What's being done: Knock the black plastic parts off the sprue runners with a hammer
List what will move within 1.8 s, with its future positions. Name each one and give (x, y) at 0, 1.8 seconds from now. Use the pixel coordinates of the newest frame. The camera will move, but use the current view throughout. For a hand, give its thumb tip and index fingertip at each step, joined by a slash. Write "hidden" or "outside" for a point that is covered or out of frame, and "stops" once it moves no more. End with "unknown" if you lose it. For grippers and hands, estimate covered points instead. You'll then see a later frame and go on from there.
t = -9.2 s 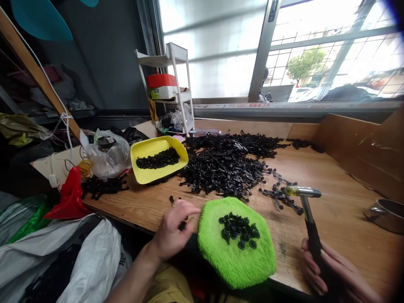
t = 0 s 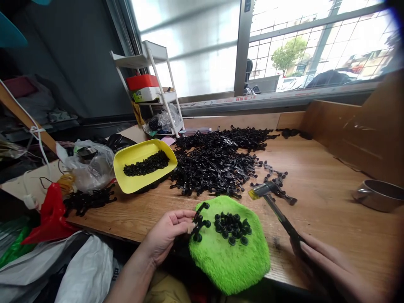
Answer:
black plastic sprue runner with round parts: (199, 222) (207, 198)
left hand: (197, 225)/(198, 214) (215, 198)/(204, 197)

